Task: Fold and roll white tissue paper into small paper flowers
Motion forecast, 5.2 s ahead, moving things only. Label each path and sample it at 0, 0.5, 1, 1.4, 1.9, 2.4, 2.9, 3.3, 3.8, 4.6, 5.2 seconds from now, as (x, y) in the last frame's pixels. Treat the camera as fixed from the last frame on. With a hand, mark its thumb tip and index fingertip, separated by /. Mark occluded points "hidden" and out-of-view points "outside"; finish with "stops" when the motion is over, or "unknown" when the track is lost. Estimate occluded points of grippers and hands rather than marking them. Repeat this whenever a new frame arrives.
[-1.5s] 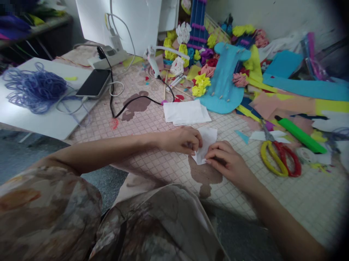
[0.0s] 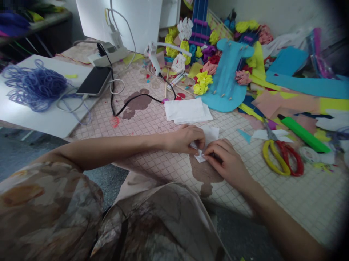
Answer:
white tissue paper sheet: (208, 139) (208, 139) (208, 140) (209, 139) (208, 138) (207, 142) (207, 138) (210, 137) (204, 142) (206, 139) (202, 143)
left hand: (200, 155)/(200, 150) (199, 154)/(201, 151) (201, 164)/(198, 155) (200, 161)/(198, 155) (199, 152)/(202, 154) (199, 156)/(202, 156) (204, 162)/(202, 150) (206, 151)/(201, 152) (194, 150)/(198, 150) (194, 142)/(194, 145) (185, 142)/(186, 146)
right hand: (207, 154)/(206, 158) (208, 155)/(207, 156) (203, 159)/(205, 156) (200, 157)/(205, 157) (199, 157)/(206, 156) (215, 157)/(214, 156) (211, 159)/(205, 156) (216, 155)/(212, 152) (218, 148)/(212, 143) (220, 146)/(214, 144) (215, 154)/(208, 154)

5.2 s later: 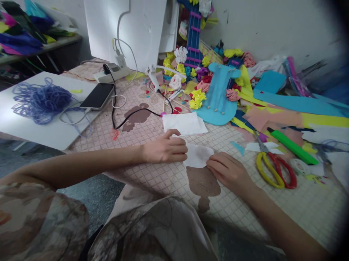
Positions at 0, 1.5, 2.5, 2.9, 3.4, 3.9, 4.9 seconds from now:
left hand: (182, 155)/(184, 158) (185, 162)/(182, 157) (183, 155)/(179, 155) (182, 155)/(185, 154) (193, 159)/(185, 156) (182, 154)/(184, 154) (179, 146)/(182, 141)
right hand: (212, 166)/(205, 166) (208, 161)/(209, 164) (208, 160)/(209, 163) (210, 161)/(207, 161) (200, 159)/(205, 161) (210, 161)/(206, 160) (212, 154)/(213, 151)

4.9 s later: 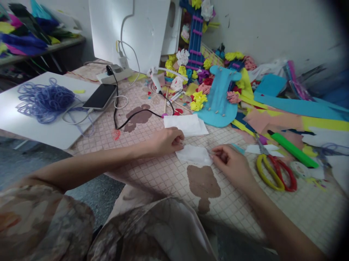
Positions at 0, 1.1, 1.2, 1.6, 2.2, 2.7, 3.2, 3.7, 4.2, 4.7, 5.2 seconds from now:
left hand: (179, 147)/(182, 142) (207, 152)/(207, 150) (208, 149)/(208, 148) (192, 134)/(199, 138) (189, 135)/(190, 137) (184, 147)/(182, 148) (179, 154)/(179, 155) (179, 152)/(180, 154) (178, 155)/(183, 156) (178, 157)/(180, 156) (179, 158)/(181, 160)
right hand: (213, 155)/(214, 153) (220, 154)/(219, 155) (221, 153)/(221, 154) (219, 153)/(219, 154) (213, 157)/(213, 155) (204, 174)/(200, 170) (205, 171)/(203, 173) (197, 171)/(195, 167) (206, 172)/(199, 170) (205, 172)/(201, 172) (205, 174)/(202, 173)

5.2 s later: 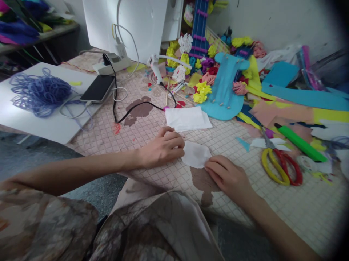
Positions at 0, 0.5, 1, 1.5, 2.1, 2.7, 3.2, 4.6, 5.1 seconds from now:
left hand: (181, 152)/(183, 154) (182, 153)/(181, 154) (182, 152)/(179, 152) (181, 151)/(178, 152) (180, 152)/(180, 151) (190, 158)/(184, 154) (183, 152)/(187, 140) (187, 159)/(189, 154) (186, 154)/(186, 155)
right hand: (208, 168)/(205, 167) (208, 164)/(208, 167) (208, 162)/(210, 167) (207, 162)/(209, 166) (207, 162)/(208, 163) (201, 160)/(205, 161) (205, 160)/(210, 154) (212, 164)/(204, 159) (209, 162)/(204, 159)

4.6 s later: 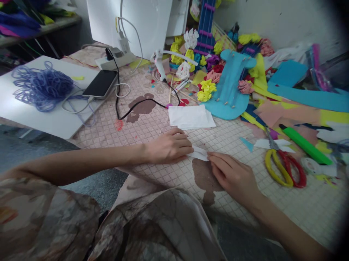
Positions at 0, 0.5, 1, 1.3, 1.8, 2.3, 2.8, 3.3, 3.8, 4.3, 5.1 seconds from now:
white tissue paper sheet: (199, 153) (199, 153) (200, 152) (198, 151) (199, 151) (200, 149) (201, 146) (215, 135) (218, 136) (225, 129) (230, 132)
left hand: (189, 158)/(191, 153) (189, 152)/(189, 154) (189, 146)/(188, 148) (185, 142)/(185, 144) (184, 143)/(185, 142) (184, 142)/(184, 143) (184, 143)/(186, 143) (212, 140)/(206, 143) (212, 139)/(208, 144) (215, 134)/(213, 139) (211, 137)/(211, 142)
right hand: (214, 163)/(207, 158) (212, 162)/(206, 158) (214, 155)/(212, 158) (213, 153)/(215, 158) (212, 153)/(212, 153) (214, 154)/(214, 155) (218, 150)/(214, 151) (226, 137)/(222, 138) (215, 135)/(215, 138) (230, 129)/(224, 130) (228, 129)/(229, 131)

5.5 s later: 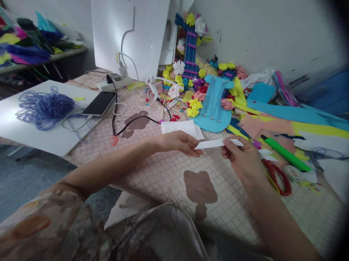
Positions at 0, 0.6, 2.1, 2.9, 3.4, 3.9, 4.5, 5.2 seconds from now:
white tissue paper sheet: (218, 144) (226, 147) (255, 150) stops
white tissue paper sheet: (178, 128) (178, 128) (178, 128) (178, 128) (173, 130) (171, 128) (179, 125) (194, 141)
scissors with yellow and red handles: (273, 172) (273, 172) (266, 164) (271, 173) stops
left hand: (196, 155)/(206, 151) (221, 147)/(217, 151) (256, 151)/(250, 154) (208, 130)/(205, 132) (174, 120)/(175, 122) (170, 113)/(170, 113) (172, 117)/(172, 119) (201, 135)/(197, 138)
right hand: (224, 140)/(226, 141) (244, 146)/(244, 147) (266, 171)/(280, 169) (240, 149)/(241, 151) (182, 136)/(179, 136) (179, 132)/(176, 133) (191, 124)/(190, 123) (218, 135)/(214, 133)

